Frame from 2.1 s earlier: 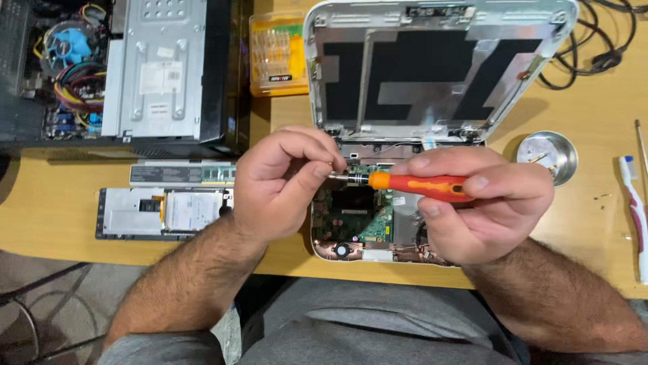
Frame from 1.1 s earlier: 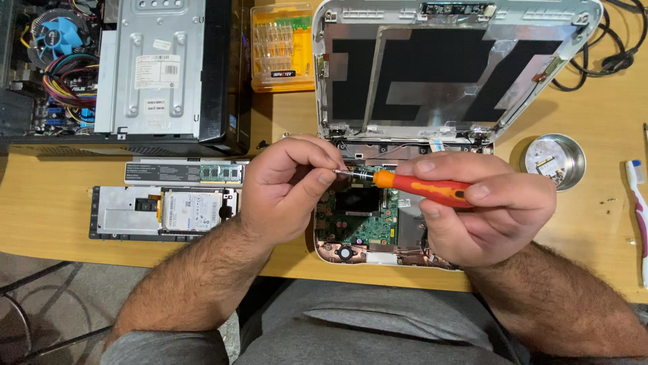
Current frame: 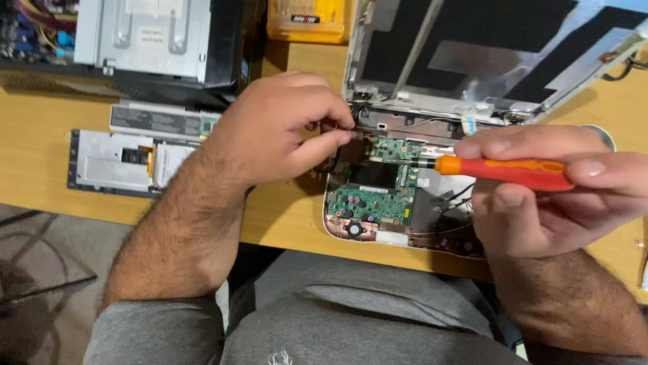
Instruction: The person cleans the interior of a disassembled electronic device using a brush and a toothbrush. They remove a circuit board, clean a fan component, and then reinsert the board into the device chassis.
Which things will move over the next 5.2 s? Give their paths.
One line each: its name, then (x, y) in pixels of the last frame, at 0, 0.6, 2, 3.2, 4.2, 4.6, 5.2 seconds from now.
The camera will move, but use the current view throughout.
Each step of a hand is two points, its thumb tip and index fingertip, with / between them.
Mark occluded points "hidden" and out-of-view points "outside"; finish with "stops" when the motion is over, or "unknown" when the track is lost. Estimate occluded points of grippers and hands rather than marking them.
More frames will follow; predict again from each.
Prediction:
red and orange screwdriver: (484, 169) (432, 169) (399, 165) (332, 223) (325, 229) (329, 221) (331, 224)
left hand: (347, 136)/(344, 129) (317, 167)/(324, 154) (306, 169)/(331, 160) (320, 166)/(326, 167) (321, 166)/(336, 167) stops
right hand: (521, 187)/(584, 167) (459, 177)/(491, 144) (416, 177)/(457, 158) (337, 242)/(338, 228) (333, 239)/(327, 233) (330, 237)/(332, 230) (329, 250)/(342, 235)

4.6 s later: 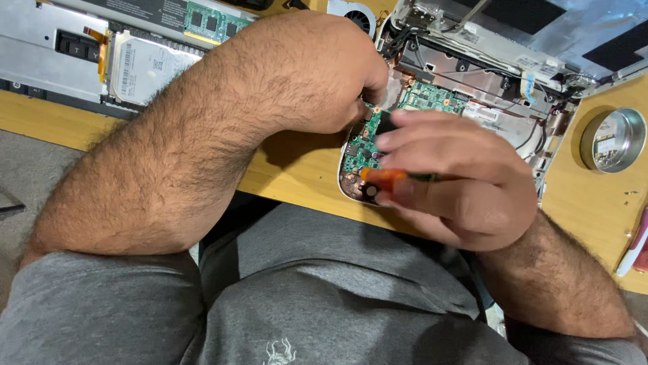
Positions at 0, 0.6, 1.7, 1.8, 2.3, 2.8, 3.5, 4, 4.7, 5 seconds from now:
left hand: (357, 107)/(370, 107) (355, 109)/(367, 107) (362, 108)/(358, 113) (352, 109)/(366, 111) (351, 110)/(364, 110) (353, 112)/(371, 113) (359, 113)/(358, 118) (349, 109)/(368, 112) (348, 110)/(362, 111) (346, 109)/(353, 118)
right hand: (374, 198)/(386, 190) (368, 214)/(394, 197) (390, 206)/(381, 184) (376, 199)/(379, 197) (362, 201)/(386, 177) (384, 191)/(389, 197) (386, 192)/(393, 199) (356, 213)/(372, 179) (360, 212)/(375, 196) (366, 212)/(385, 200)

